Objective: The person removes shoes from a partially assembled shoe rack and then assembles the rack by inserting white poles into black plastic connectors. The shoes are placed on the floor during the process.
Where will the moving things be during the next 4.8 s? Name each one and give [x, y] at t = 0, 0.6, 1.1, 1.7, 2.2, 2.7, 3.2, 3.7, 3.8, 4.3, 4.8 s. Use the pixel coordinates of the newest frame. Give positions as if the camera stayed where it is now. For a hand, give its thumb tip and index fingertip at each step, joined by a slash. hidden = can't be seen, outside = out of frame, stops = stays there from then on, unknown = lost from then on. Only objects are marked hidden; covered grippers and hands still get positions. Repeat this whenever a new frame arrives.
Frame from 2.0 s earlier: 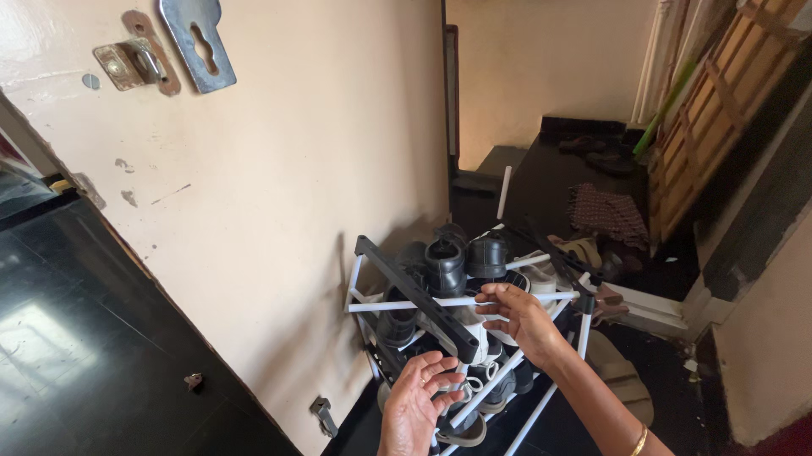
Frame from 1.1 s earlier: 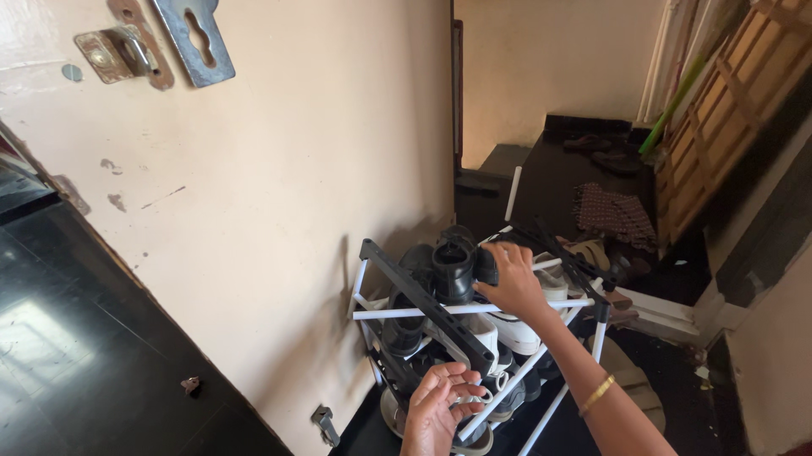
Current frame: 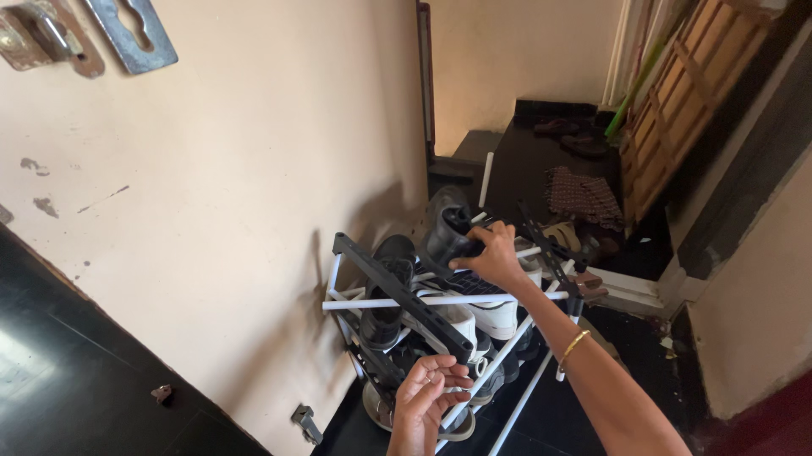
pair of black lace-up shoes: [454, 232] [612, 246] [657, 417] [638, 433] [628, 434] stops
black connector bar with three white poles: [551, 257] [551, 257] [551, 257] [551, 257] [551, 257] [551, 257] [551, 257] [551, 257] [551, 257] [543, 254] [548, 239]
left hand: [439, 372]/[451, 359] [450, 381]/[462, 365] [470, 393]/[478, 383] [456, 396]/[464, 381] [446, 386]/[458, 372] [428, 381]/[439, 365] [407, 376]/[412, 343] [407, 377]/[414, 346] stops
right hand: [451, 270]/[468, 241] [605, 306]/[624, 269] [648, 452]/[660, 416] outside/[619, 448] [582, 301]/[585, 297] [422, 289]/[425, 278] [396, 290]/[394, 274] [390, 323]/[388, 295] [387, 324]/[390, 299] [385, 320]/[387, 300] [435, 295]/[426, 284]

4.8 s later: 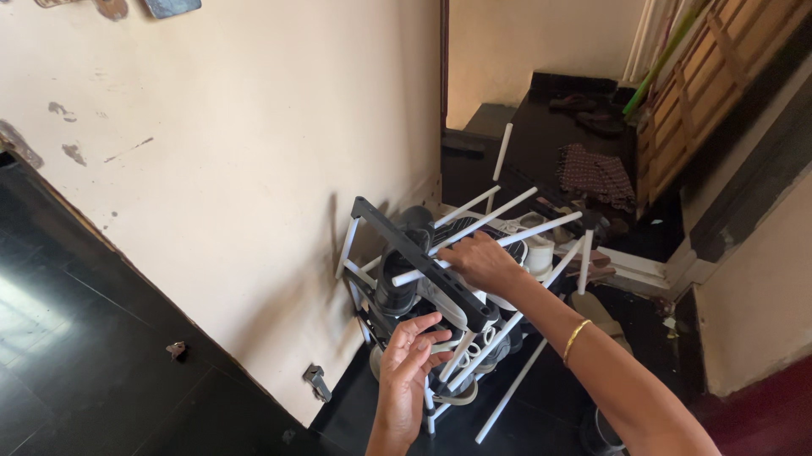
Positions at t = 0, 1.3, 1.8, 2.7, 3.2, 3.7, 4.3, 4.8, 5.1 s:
single black shoe: [403, 260] [418, 228] [586, 187] [645, 387] [654, 392] stops
black connector bar with three white poles: [568, 215] [568, 214] [568, 214] [568, 214] [568, 214] [576, 231] [677, 270] [738, 335] [696, 370]
left hand: [424, 341]/[433, 319] [467, 348]/[472, 344] [474, 342]/[479, 341] [482, 342]/[477, 326] [484, 344]/[479, 325] [483, 350]/[479, 325] [486, 349]/[483, 333] [485, 351]/[478, 334] [482, 354]/[477, 337]
right hand: [450, 267]/[441, 257] [400, 252]/[412, 246] [603, 199]/[599, 194] [646, 409]/[655, 401] [540, 277]/[542, 251] [524, 264]/[523, 262] [636, 239]/[640, 232] [690, 282]/[696, 279] [661, 310]/[674, 319]

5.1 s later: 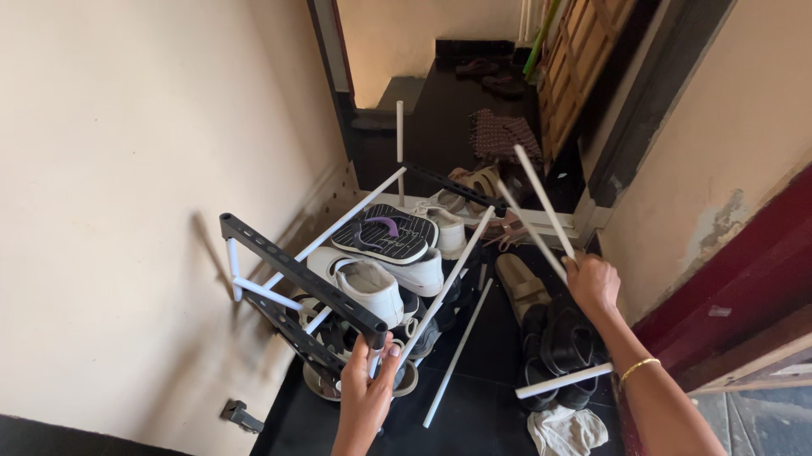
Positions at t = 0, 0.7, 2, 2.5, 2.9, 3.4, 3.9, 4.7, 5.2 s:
shoe rack with white poles: [359, 281] [358, 284] [358, 274] [362, 273] [364, 265] [360, 272] stops
black connector bar with three white poles: [596, 310] [579, 346] stops
white strap shoe: [360, 284] [360, 284] [396, 272] [565, 274] [580, 296] [574, 298] stops
black patterned flip-flop: [384, 234] [384, 234] [400, 217] [597, 237] [610, 261] [606, 295] stops
white strap shoe: [417, 271] [417, 271] [417, 271] [417, 271] [417, 271] [417, 271] [417, 271] [394, 248] [382, 266]
white lace-up sneaker: [444, 231] [444, 231] [444, 231] [444, 231] [444, 231] [444, 231] [444, 231] [431, 204] [416, 209]
black patterned flip-flop: hidden hidden [396, 221] [396, 221] [396, 221] [396, 221] [396, 221] [396, 211] [375, 229]
left hand: [395, 346]/[390, 329] [396, 342]/[393, 333] [394, 346]/[393, 338] [397, 345]/[395, 345] [393, 349]/[386, 338] [388, 348]/[383, 344] [384, 350]/[379, 349] [392, 344]/[386, 338] [385, 347]/[388, 339]
right hand: [565, 259]/[578, 264] [444, 253]/[442, 247] [404, 239]/[392, 235] [588, 244]/[583, 231] [601, 279]/[599, 272] [513, 260]/[514, 253] [422, 245]/[424, 219] [433, 244]/[421, 216] [408, 248]/[389, 232]

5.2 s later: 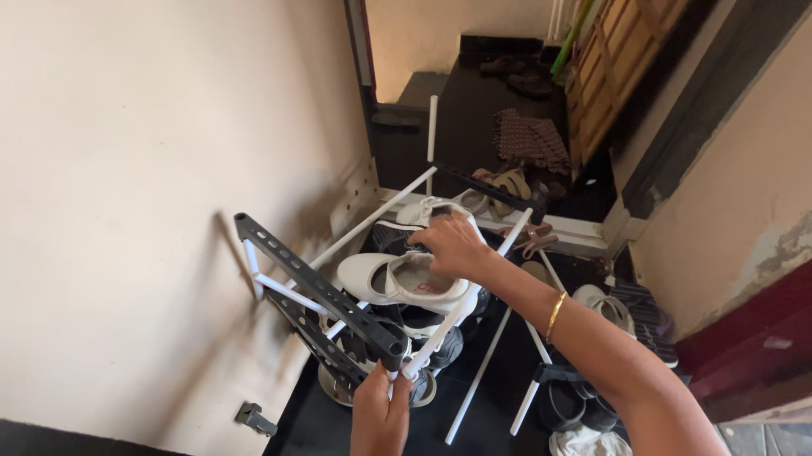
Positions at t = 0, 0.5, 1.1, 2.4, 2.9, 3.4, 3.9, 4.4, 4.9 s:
shoe rack with white poles: [381, 289] [382, 291] [393, 286] [396, 280] [393, 280] [397, 281] [398, 285] [394, 283] [382, 284]
black connector bar with three white poles: [603, 374] [603, 374] [603, 374] [614, 371] [612, 373] [663, 308] outside outside [496, 235]
white strap shoe: [406, 281] [452, 212] [599, 245] [534, 338] stops
white lace-up sneaker: [441, 218] [538, 230] [662, 278] [650, 325] stops
black patterned flip-flop: [396, 237] [482, 223] [595, 205] [615, 270] stops
left hand: [407, 368]/[409, 358] [411, 369]/[415, 369] [420, 370]/[410, 367] [416, 367]/[404, 363] [411, 366]/[400, 361] [416, 363]/[405, 363] [416, 364]/[407, 362] [402, 354]/[402, 359] [396, 355]/[396, 347]
right hand: [430, 258]/[410, 240] [499, 206]/[492, 176] [634, 250]/[630, 217] [600, 390]/[599, 354] [594, 380]/[593, 365] [626, 310]/[631, 294] outside/[811, 234] [771, 191]/[787, 172] [491, 222]/[477, 221]

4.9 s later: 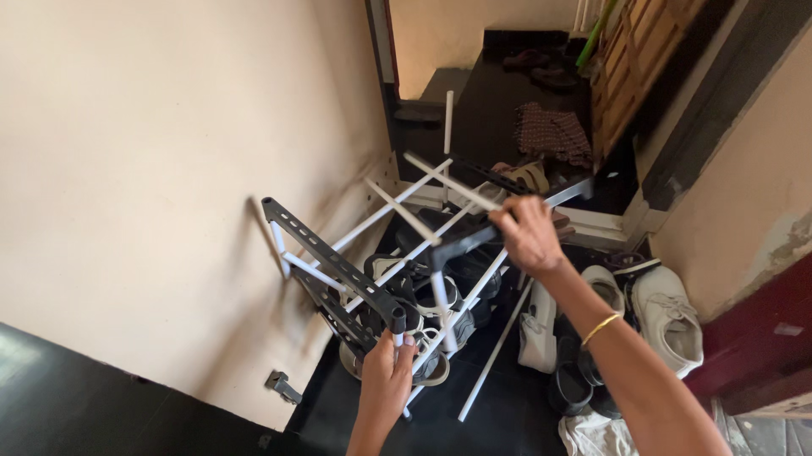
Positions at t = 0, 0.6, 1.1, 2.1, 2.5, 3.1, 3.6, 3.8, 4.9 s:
black connector bar with three white poles: [510, 224] [543, 245] [586, 205] [395, 312] [388, 317] stops
black leather shoe: [473, 266] [473, 266] [473, 266] [473, 266] [473, 266] [473, 266] [470, 268] [468, 270] [599, 285]
black leather shoe: [494, 235] [494, 235] [494, 235] [494, 235] [494, 235] [494, 235] [490, 234] [488, 239] [658, 278]
left hand: [410, 336]/[411, 329] [411, 334]/[411, 335] [408, 334]/[392, 325] [420, 336]/[393, 304] [401, 331]/[389, 320] [394, 333]/[378, 318] stops
right hand: [508, 214]/[494, 212] [528, 269]/[523, 252] [578, 203]/[586, 195] [386, 330]/[361, 297] [418, 329]/[395, 299] [492, 292]/[497, 245] [488, 303]/[485, 264] [492, 303]/[487, 275] [605, 313]/[629, 293]

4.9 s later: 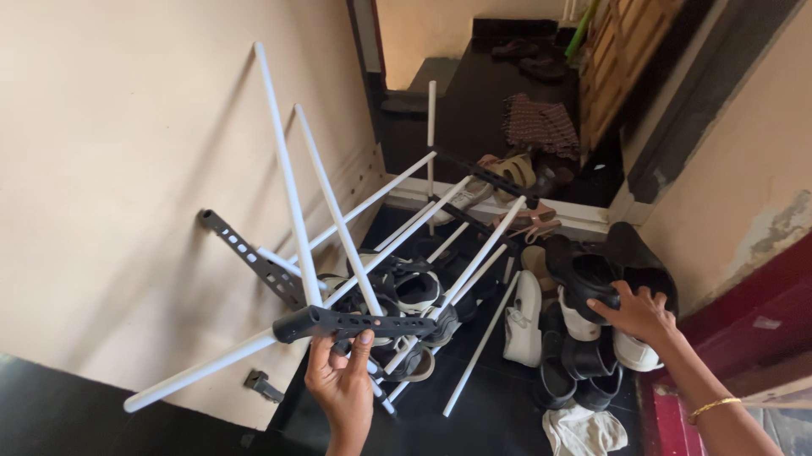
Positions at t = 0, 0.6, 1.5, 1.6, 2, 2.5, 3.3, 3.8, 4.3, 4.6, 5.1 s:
shoe rack with white poles: [381, 260] [381, 256] [371, 262] [373, 263] [376, 263] [383, 264] [397, 268] [395, 264] stops
black leather shoe: [584, 276] [521, 289] stops
black leather shoe: [641, 269] [613, 285] stops
black and white sneaker: [406, 285] [406, 285] [406, 285] [406, 285] [396, 283] [417, 286] [646, 348] [659, 283] [667, 284] stops
black and white sneaker: hidden hidden hidden hidden [394, 343] [408, 359] [511, 360] [511, 360] [494, 352] [498, 352] [507, 371]
left hand: [368, 331]/[354, 320] [365, 335]/[353, 327] [347, 328]/[327, 329] [347, 327]/[329, 329] [348, 332]/[330, 334] [349, 334]/[328, 337] [354, 329]/[335, 332] [352, 328]/[335, 330] [350, 331]/[334, 335] [356, 334]/[341, 336] [354, 332]/[334, 328]
right hand: [589, 304]/[613, 283] [502, 323]/[511, 298] [453, 302]/[461, 275] [451, 301]/[469, 287] [419, 327]/[404, 286] [411, 344]/[402, 325] [663, 329]/[660, 294] [688, 302]/[713, 278] [492, 370]/[527, 352] [508, 399]/[518, 356] [500, 369]/[504, 355]

